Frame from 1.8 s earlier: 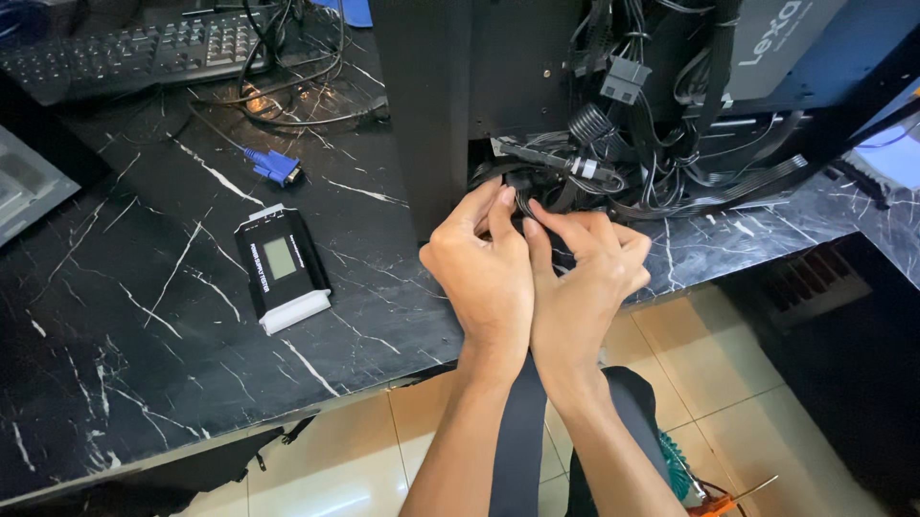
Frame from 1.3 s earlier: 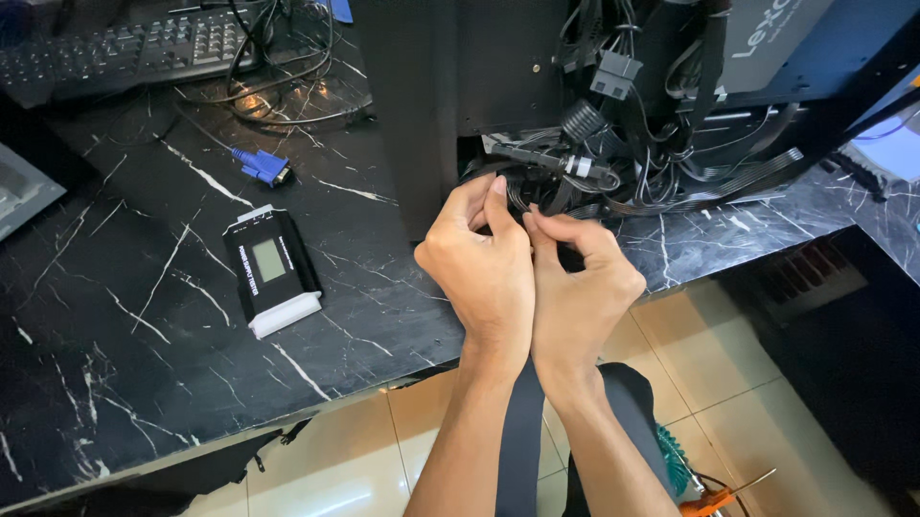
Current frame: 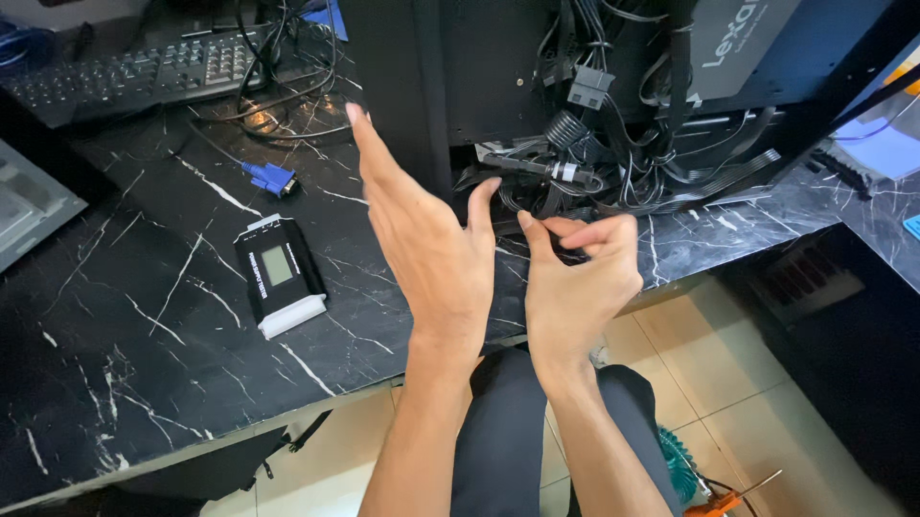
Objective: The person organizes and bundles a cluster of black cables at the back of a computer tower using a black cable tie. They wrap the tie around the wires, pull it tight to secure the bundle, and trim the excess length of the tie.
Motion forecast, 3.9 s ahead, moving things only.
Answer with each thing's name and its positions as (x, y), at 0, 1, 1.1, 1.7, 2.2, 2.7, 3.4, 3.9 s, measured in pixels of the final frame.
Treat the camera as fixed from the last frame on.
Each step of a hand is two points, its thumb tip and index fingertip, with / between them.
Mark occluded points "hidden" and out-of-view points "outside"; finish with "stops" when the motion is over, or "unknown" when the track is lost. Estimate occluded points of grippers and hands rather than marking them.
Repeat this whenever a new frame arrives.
right hand: (528, 214)/(573, 244) (547, 219)/(593, 166) (545, 216)/(592, 172) (532, 220)/(579, 204) (518, 196)/(577, 190) (517, 210)/(565, 193) (526, 196)/(566, 211) (521, 199)/(568, 210)

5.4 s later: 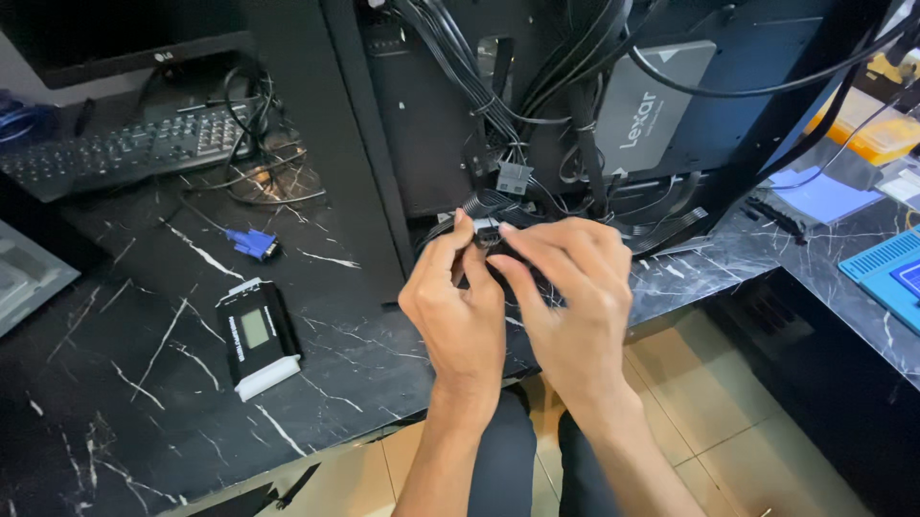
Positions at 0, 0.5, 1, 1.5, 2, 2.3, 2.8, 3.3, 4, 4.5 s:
bundle of black power cables: (497, 234) (481, 220) (477, 208) (484, 244) stops
left hand: (465, 243)/(474, 223) (446, 239)/(475, 225) (444, 237)/(436, 209) (418, 326)/(411, 278) (405, 289)/(345, 268) (427, 310)/(423, 273) (425, 313)/(411, 275) (444, 323)/(454, 281) (450, 304)/(432, 279) (446, 305)/(434, 285)
right hand: (501, 251)/(502, 233) (490, 228)/(491, 232) (469, 212)/(478, 225) (501, 289)/(523, 255) (456, 315)/(446, 272) (438, 304)/(448, 264) (441, 306)/(448, 286) (460, 316)/(461, 277) (463, 313)/(457, 297) (463, 303)/(455, 288)

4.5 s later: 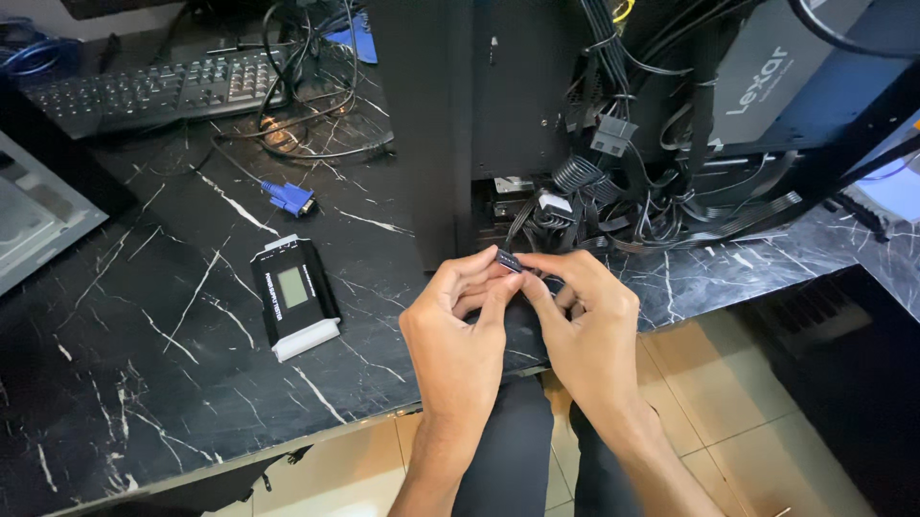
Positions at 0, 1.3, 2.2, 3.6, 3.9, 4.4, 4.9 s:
black cable with SATA connector: (509, 261) (503, 260) (519, 274) (530, 248) (517, 242) (514, 239) (514, 236)
left hand: (512, 276)/(499, 253) (505, 253)/(500, 256) (499, 262)/(499, 266) (519, 250)/(524, 243) (507, 254)/(503, 239) (504, 244)/(494, 228) (510, 255)/(504, 230)
right hand: (526, 276)/(519, 259) (524, 283)/(529, 260) (541, 289)/(552, 267) (529, 267)/(534, 283) (532, 260)/(538, 275) (525, 264)/(535, 275) (522, 252)/(533, 252)

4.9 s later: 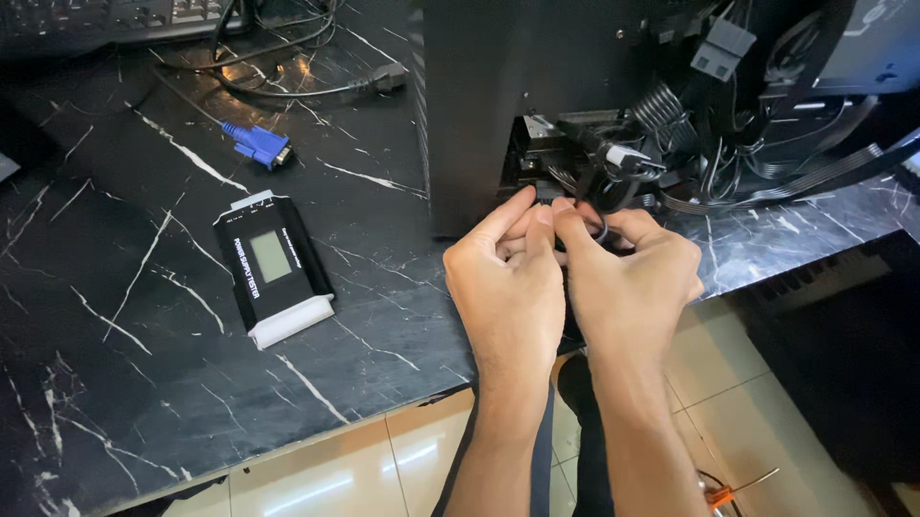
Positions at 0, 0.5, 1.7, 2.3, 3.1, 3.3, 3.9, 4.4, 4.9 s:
left hand: (550, 219)/(538, 188) (539, 232)/(523, 201) (542, 213)/(535, 195) (543, 212)/(536, 193) (544, 200)/(536, 190) (540, 203)/(534, 190) (539, 206)/(527, 194) (536, 204)/(535, 191) (538, 205)/(550, 205)
right hand: (556, 215)/(570, 215) (555, 212)/(571, 220) (564, 213)/(578, 217) (562, 202)/(566, 239) (564, 206)/(605, 277) (571, 218)/(613, 279) (569, 211)/(623, 275) (548, 293)/(550, 199) (552, 296)/(551, 200)

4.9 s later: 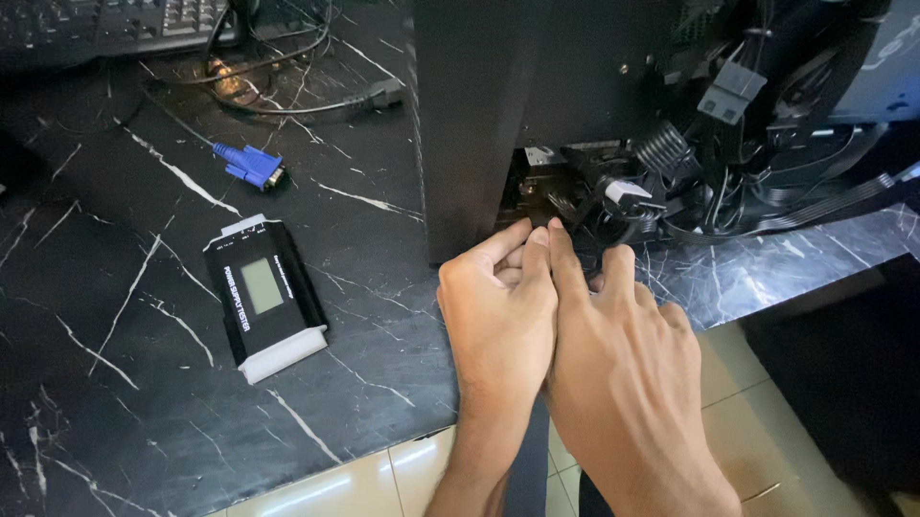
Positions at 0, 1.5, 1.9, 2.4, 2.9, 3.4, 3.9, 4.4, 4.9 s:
left hand: (539, 235)/(552, 233) (545, 248)/(539, 216) (548, 246)/(535, 218) (537, 249)/(536, 218) (532, 296)/(526, 221) (530, 285)/(534, 260) (530, 283)/(528, 260) (533, 289)/(534, 238) (532, 305)/(530, 241)
right hand: (553, 327)/(552, 228) (577, 288)/(560, 223) (573, 284)/(557, 221) (580, 301)/(560, 217) (562, 290)/(560, 213) (571, 279)/(559, 213) (568, 255)/(562, 209) (572, 249)/(567, 256) (568, 235)/(555, 276)

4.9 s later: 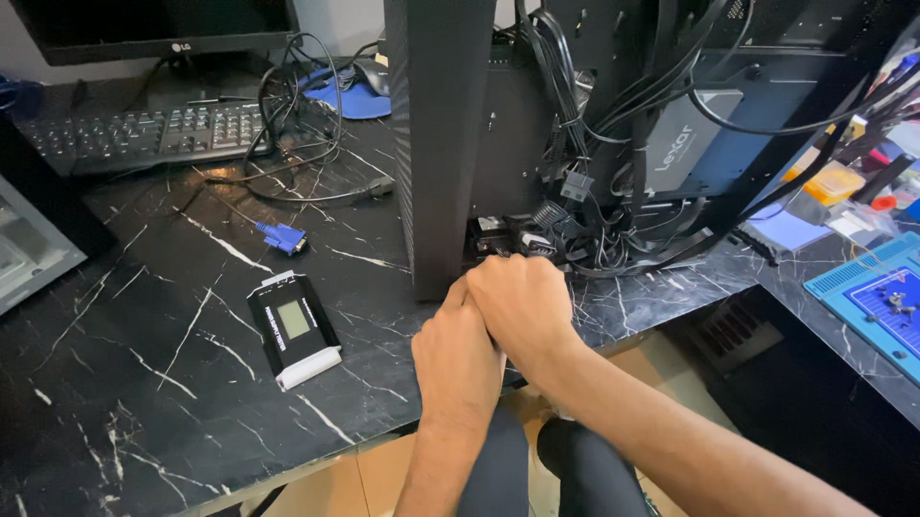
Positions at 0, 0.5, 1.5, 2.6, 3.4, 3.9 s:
bundle of black power cables: (548, 241) (548, 241) (548, 241) (548, 241) (551, 241) (573, 239)
black cable with SATA connector: hidden hidden hidden (514, 263) (492, 263) hidden
left hand: (485, 329)/(482, 285) (477, 326)/(485, 306) (474, 328)/(485, 318) (486, 304)/(508, 262) (478, 286)/(476, 301) (611, 295)/(622, 278)
right hand: (507, 280)/(500, 309) (490, 274)/(493, 293) (492, 270)/(494, 282) (518, 286)/(509, 292) (513, 323)/(500, 273) (661, 268)/(666, 265)

